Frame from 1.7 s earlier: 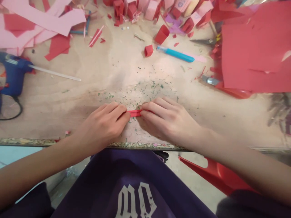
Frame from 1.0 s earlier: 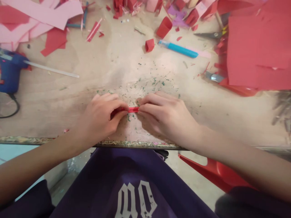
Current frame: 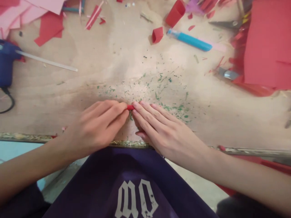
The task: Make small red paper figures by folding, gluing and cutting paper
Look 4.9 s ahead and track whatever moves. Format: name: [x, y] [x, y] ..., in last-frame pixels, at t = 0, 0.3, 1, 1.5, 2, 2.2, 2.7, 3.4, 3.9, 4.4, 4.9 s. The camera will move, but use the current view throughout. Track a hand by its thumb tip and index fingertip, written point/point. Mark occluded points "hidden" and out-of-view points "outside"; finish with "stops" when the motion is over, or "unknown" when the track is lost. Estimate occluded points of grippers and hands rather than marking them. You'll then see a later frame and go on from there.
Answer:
folded red paper strip: [131, 107] [132, 107] [132, 108] [135, 108] [136, 109] [135, 109] [136, 110] [136, 111] stops
left hand: [121, 120]/[130, 113] [120, 133]/[131, 115] [121, 133]/[130, 110] [120, 128]/[131, 109] [131, 134]/[140, 113] [131, 135]/[139, 113] [133, 136]/[140, 111] [132, 136]/[144, 115] [137, 140]/[149, 116] [136, 139]/[150, 117] [138, 139]/[151, 116]
right hand: [138, 132]/[132, 111] [140, 134]/[134, 113] [140, 136]/[135, 114] [151, 141]/[148, 119] [155, 137]/[150, 122] [154, 136]/[150, 118] [152, 137]/[147, 120] [158, 136]/[153, 118] [168, 135]/[156, 115] [171, 133]/[158, 110] [168, 134]/[152, 114]

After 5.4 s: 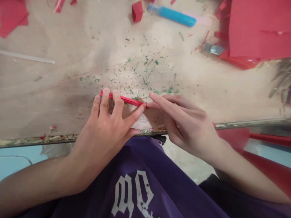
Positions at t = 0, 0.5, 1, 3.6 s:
folded red paper strip: [126, 100] [127, 100] [126, 100] [119, 80]
left hand: [132, 127]/[143, 102] [131, 127]/[144, 104] [130, 127]/[143, 103] [106, 78]/[106, 85]
right hand: [166, 114]/[148, 93] [170, 112]/[153, 92] [158, 119]/[146, 110] [175, 118]/[148, 122]

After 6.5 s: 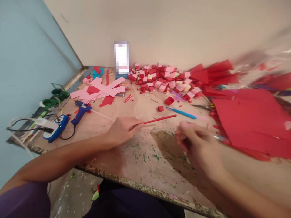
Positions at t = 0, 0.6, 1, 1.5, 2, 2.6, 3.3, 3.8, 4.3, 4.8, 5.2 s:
folded red paper strip: [154, 121] [152, 122] [153, 121] [151, 122] [149, 123] [148, 124] [147, 125] [147, 127] [147, 129] stops
left hand: [144, 124]/[144, 124] [145, 124]/[145, 123] [142, 123]/[143, 124] [141, 123]/[142, 125] [143, 126]/[143, 124] [143, 124]/[142, 125] [143, 124]/[143, 125] [146, 126]/[146, 127] [144, 127]/[143, 131] [140, 125]/[140, 128] [142, 129]/[142, 131]
right hand: [182, 122]/[178, 137] [155, 118]/[153, 119] [155, 122]/[153, 120] [156, 121]/[153, 119] [152, 125]/[151, 121] [150, 126]/[148, 126] [150, 126]/[148, 127] [151, 128]/[147, 130] [148, 131]/[148, 133] [151, 129]/[148, 129] [151, 132]/[145, 129]

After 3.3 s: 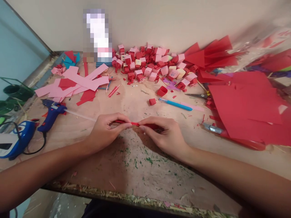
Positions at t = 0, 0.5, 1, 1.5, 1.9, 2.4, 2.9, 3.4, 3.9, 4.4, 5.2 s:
folded red paper strip: [136, 124] [136, 126] [136, 129] [133, 127] [134, 130] [134, 135] [137, 138] [135, 134] [134, 134] [132, 130] [133, 129]
left hand: [131, 123]/[131, 125] [134, 125]/[135, 126] [132, 127]/[132, 130] [127, 125]/[128, 127] [130, 129]/[131, 131] [126, 132]/[130, 134] [127, 139]/[135, 142] [128, 133]/[131, 135] [129, 131]/[131, 133] [128, 129]/[127, 132] [131, 129]/[128, 130]
right hand: [140, 125]/[137, 127] [140, 128]/[137, 130] [138, 131]/[138, 132] [141, 129]/[137, 128] [140, 134]/[133, 130] [136, 136]/[132, 141] [135, 133]/[135, 141] [138, 135]/[133, 139] [138, 134]/[132, 139] [137, 134]/[135, 135] [140, 130]/[136, 133]

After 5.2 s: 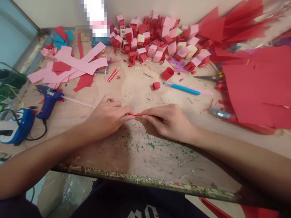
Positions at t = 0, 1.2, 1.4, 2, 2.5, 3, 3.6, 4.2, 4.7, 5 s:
folded red paper strip: [135, 115] [137, 106] [135, 107] [138, 108] [142, 115] [139, 116] [138, 119] [138, 120] [139, 124] [140, 122]
left hand: [134, 115]/[130, 117] [131, 110]/[124, 109] [133, 111]/[123, 109] [129, 109]/[133, 107] [142, 118]/[142, 117] [136, 115]/[138, 119] [135, 117]/[134, 120] [136, 121]/[139, 122] [137, 122]/[138, 126] [137, 124]/[140, 126]
right hand: [143, 115]/[139, 119] [153, 107]/[149, 111] [151, 108]/[148, 111] [145, 111]/[145, 110] [152, 118]/[147, 120] [144, 117]/[140, 120] [145, 122]/[138, 123] [145, 123]/[139, 124] [145, 124]/[141, 126] [145, 123]/[141, 124]

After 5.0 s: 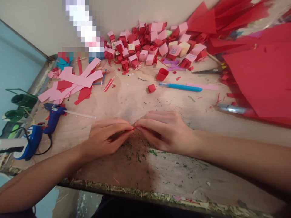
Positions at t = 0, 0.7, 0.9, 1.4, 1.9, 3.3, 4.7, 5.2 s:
left hand: [132, 130]/[136, 132] [134, 131]/[137, 134] [134, 129]/[137, 133] [132, 127]/[133, 132] [132, 127]/[134, 131] [130, 128]/[136, 127] stops

